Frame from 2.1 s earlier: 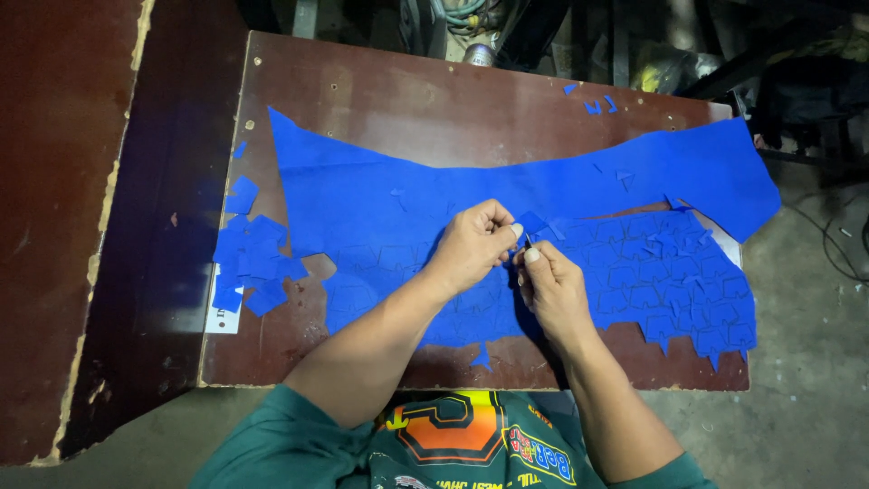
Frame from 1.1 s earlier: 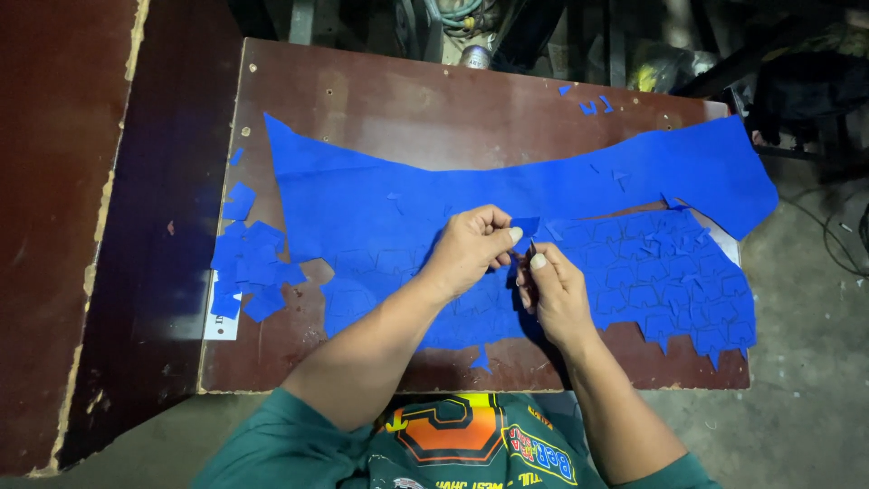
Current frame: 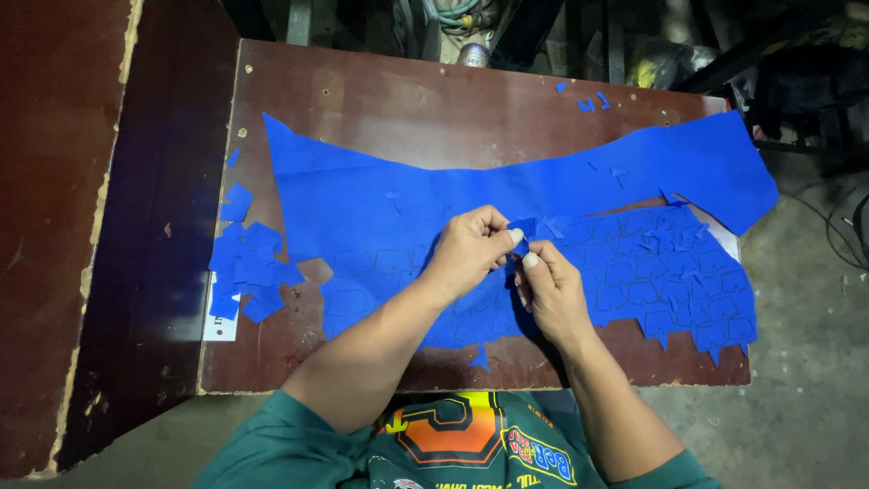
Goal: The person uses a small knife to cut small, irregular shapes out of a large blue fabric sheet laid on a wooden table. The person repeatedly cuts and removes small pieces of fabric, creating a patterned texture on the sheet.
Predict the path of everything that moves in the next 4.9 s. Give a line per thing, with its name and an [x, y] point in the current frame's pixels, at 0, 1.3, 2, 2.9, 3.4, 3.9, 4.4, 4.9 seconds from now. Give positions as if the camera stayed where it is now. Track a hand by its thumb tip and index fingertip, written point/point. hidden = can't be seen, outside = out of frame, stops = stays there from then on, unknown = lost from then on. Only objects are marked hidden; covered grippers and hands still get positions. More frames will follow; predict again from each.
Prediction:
red-handled thread snips: [525, 254] [526, 252] [526, 253] [524, 253] [535, 263] [546, 274] [530, 266] [527, 255]
right hand: [530, 255]/[512, 261] [530, 255]/[514, 261] [531, 255]/[514, 259] [528, 256]/[513, 261] [524, 258]/[528, 266] [555, 252]/[533, 248] [535, 255]/[513, 253] [532, 249]/[510, 254]

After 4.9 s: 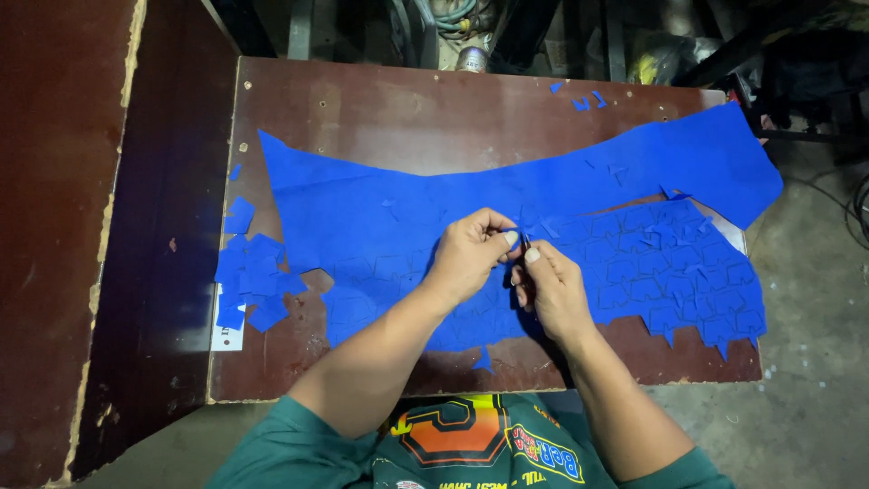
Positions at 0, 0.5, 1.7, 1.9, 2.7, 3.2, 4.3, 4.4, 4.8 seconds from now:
right hand: [530, 250]/[508, 256] [530, 253]/[510, 260] [527, 253]/[510, 259] [528, 251]/[513, 262] [528, 251]/[513, 262] [546, 244]/[525, 248] [541, 252]/[523, 240] [537, 253]/[517, 248] [531, 253]/[512, 257]

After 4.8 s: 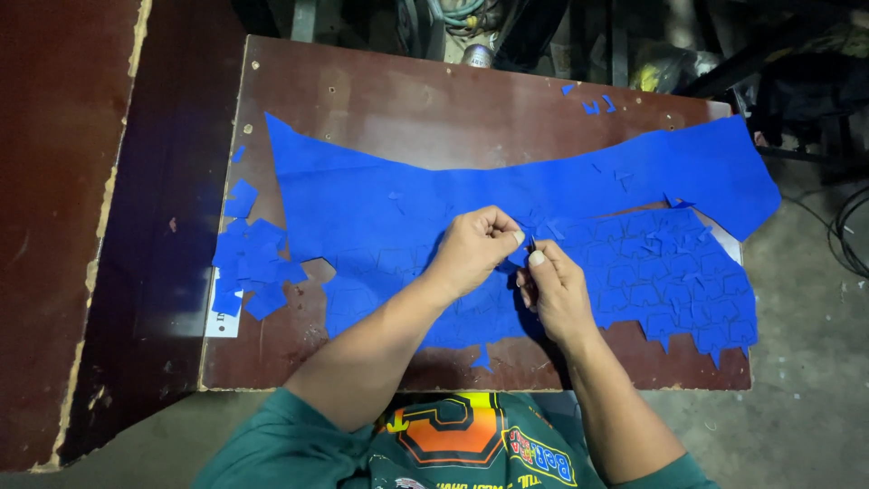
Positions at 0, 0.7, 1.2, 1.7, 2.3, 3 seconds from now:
red-handled thread snips: [532, 255] [533, 251] [533, 249] [550, 273] [548, 267] [542, 271]
small blue fabric piece: [521, 250] [524, 252] [525, 253] [515, 235] [269, 241] [256, 234]
left hand: [514, 238]/[517, 236] [517, 244]/[521, 239] [517, 246]/[523, 241] [506, 230]/[508, 222] [255, 251]/[260, 234] [288, 261]/[274, 240]
right hand: [535, 253]/[516, 256] [538, 252]/[520, 260] [537, 253]/[523, 261] [567, 245]/[544, 240] [566, 240]/[548, 234] [557, 244]/[539, 237]

